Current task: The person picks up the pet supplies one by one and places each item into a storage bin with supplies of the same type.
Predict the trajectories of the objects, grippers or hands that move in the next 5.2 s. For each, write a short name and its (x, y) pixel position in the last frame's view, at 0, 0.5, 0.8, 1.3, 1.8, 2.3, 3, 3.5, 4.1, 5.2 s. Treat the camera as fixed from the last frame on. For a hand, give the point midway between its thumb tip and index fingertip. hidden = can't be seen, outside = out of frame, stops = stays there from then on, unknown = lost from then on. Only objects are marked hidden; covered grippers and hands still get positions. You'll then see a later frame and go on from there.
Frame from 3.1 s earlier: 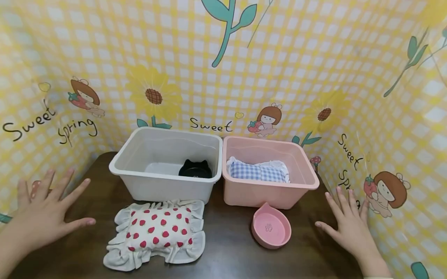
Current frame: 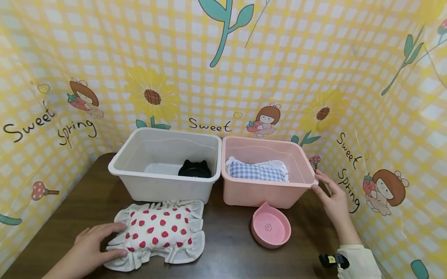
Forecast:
white ruffled strawberry-print pillow: (159, 230) (159, 229) (160, 228) (160, 229) (162, 220) (173, 209) (205, 172) (232, 157) (251, 149) (267, 157)
left hand: (123, 238) (125, 240) (126, 239) (125, 235) (122, 225) (130, 209) (163, 169) (193, 151) (217, 142) (247, 147)

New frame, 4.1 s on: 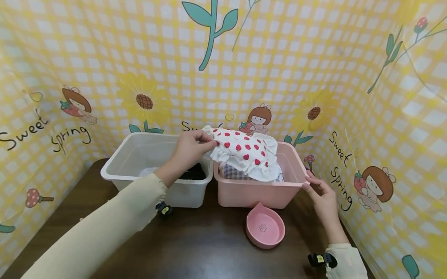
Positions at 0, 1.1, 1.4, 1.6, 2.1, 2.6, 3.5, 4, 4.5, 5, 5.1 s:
white ruffled strawberry-print pillow: (241, 150) (259, 157) (261, 162) (259, 166) (255, 168) stops
left hand: (208, 144) (238, 148) (244, 156) (245, 160) (240, 165) (245, 167) (244, 186) (238, 207) (242, 220) (240, 214) (239, 213)

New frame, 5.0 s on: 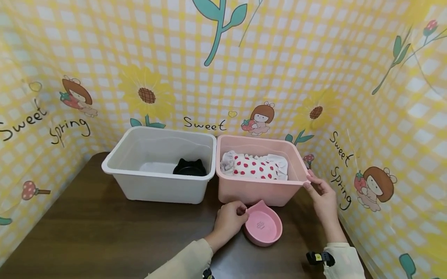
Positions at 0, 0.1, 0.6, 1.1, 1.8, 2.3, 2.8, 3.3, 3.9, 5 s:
pink cat-ear pet bowl: (263, 225) (261, 225) (257, 229) (251, 235) (240, 236) (225, 210) (202, 183) (176, 161) (155, 146) (148, 155)
left hand: (241, 211) (240, 210) (239, 208) (240, 210) (235, 206) (221, 180) (198, 155) (171, 135) (149, 123) (143, 137)

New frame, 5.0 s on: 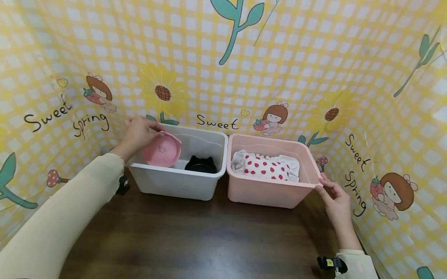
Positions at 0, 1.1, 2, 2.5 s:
pink cat-ear pet bowl: (161, 150) (168, 159) (166, 162) (166, 162)
left hand: (158, 133) (164, 144) (164, 138) (152, 138)

